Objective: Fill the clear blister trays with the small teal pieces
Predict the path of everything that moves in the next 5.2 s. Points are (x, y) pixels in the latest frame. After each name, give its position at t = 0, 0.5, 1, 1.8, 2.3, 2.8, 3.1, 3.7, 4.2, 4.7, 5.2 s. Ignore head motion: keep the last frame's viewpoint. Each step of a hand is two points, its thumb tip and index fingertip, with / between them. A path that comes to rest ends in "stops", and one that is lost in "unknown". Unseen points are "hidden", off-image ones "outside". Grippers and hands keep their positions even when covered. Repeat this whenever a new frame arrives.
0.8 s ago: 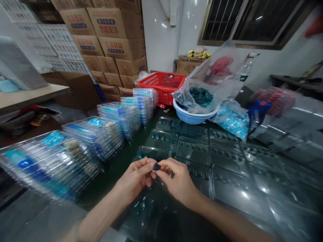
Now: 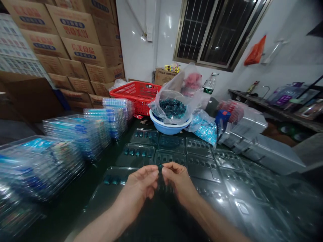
small teal piece: (160, 168) (162, 175) (154, 179) hidden hidden hidden hidden hidden hidden hidden hidden
small teal piece: hidden hidden hidden hidden hidden outside (103, 226) (99, 224) (99, 224) (67, 206) (100, 219)
left hand: (158, 172)/(158, 170) (158, 182)/(162, 170) (153, 183)/(153, 180) (86, 199)/(88, 189) outside/(99, 229) outside (102, 227)/(105, 222) (100, 216)/(102, 220) (97, 217)/(98, 219) (74, 201)/(76, 203) (98, 212)/(100, 211)
right hand: (164, 171)/(163, 169) (166, 177)/(162, 177) (156, 189)/(155, 177) (177, 140)/(178, 139) (175, 148)/(174, 142) (125, 227)/(116, 226) outside/(107, 211) (108, 225)/(103, 224) (108, 239)/outside outside (109, 228)/(103, 223)

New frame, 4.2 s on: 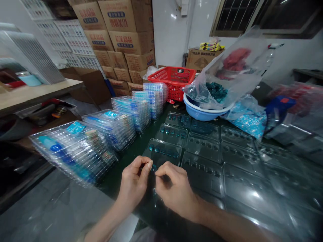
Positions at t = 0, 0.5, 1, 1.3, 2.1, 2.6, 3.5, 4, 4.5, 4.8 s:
small teal piece: (154, 168) (133, 153) (155, 165) (167, 164) (181, 162) (183, 169) (196, 157) hidden hidden hidden
left hand: (153, 164)/(152, 166) (137, 151)/(137, 153) (153, 161)/(153, 161) (167, 162)/(165, 163) (184, 166)/(177, 161) (180, 166)/(178, 174) (195, 153)/(193, 150) unknown
right hand: (161, 178)/(156, 182) (163, 201)/(159, 212) (160, 173)/(156, 169) (170, 165)/(167, 169) (184, 162)/(185, 166) (189, 168)/(191, 163) (199, 162)/(199, 160) (215, 125)/(216, 123) (216, 131)/(217, 124) (189, 157)/(184, 152)

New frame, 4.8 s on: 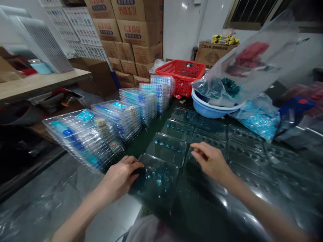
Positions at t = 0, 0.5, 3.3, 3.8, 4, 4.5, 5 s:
small teal piece: hidden hidden hidden hidden (147, 164) (196, 157) (209, 148)
left hand: (137, 172)/(146, 167) (143, 166)/(146, 166) (140, 150)/(138, 144) (142, 175)/(142, 176) (149, 165)/(149, 163) (198, 160)/(204, 157) (210, 153)/(202, 142)
right hand: (195, 152)/(190, 147) (161, 172)/(154, 168) (232, 128)/(233, 127) (200, 149)/(195, 143) (178, 166)/(172, 157) (200, 160)/(196, 155) (213, 156)/(213, 155)

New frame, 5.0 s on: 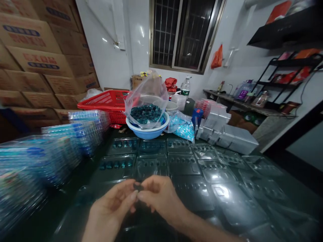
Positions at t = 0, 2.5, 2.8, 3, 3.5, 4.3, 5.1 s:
small teal piece: (138, 188) (176, 140) hidden hidden hidden hidden hidden
small teal piece: hidden hidden hidden hidden hidden (91, 238) (106, 231)
right hand: (140, 197)/(141, 194) (176, 141)/(177, 139) (175, 144)/(176, 141) (176, 144)/(177, 143) (138, 181)/(134, 175) (99, 232)/(93, 241) (115, 235)/(107, 228)

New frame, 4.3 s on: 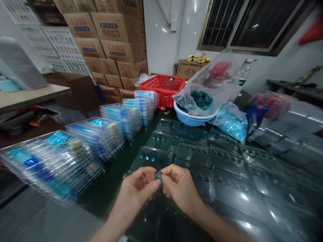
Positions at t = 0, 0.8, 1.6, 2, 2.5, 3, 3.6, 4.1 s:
small teal piece: (158, 176) (170, 177) (227, 132) hidden hidden hidden hidden hidden
small teal piece: hidden hidden hidden hidden hidden (157, 175) (232, 134) hidden
left hand: (157, 179)/(157, 172) (175, 174)/(176, 176) unknown
right hand: (163, 175)/(159, 178) (176, 183)/(171, 175) (226, 131)/(227, 128) (223, 134)/(224, 133) (196, 147)/(195, 140) (163, 186)/(157, 175) (230, 133)/(231, 134) (229, 139)/(230, 139)

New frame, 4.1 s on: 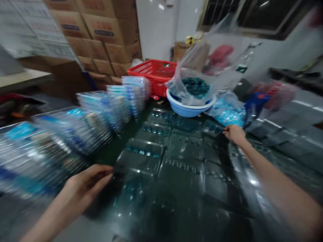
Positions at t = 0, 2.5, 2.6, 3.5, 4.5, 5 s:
small teal piece: hidden hidden hidden (152, 172) (189, 165) (179, 174)
right hand: (222, 131)/(223, 131) (224, 133)/(228, 133) (221, 133)/(227, 130) (151, 182)/(149, 178) (195, 174)/(191, 169) (181, 182)/(183, 179)

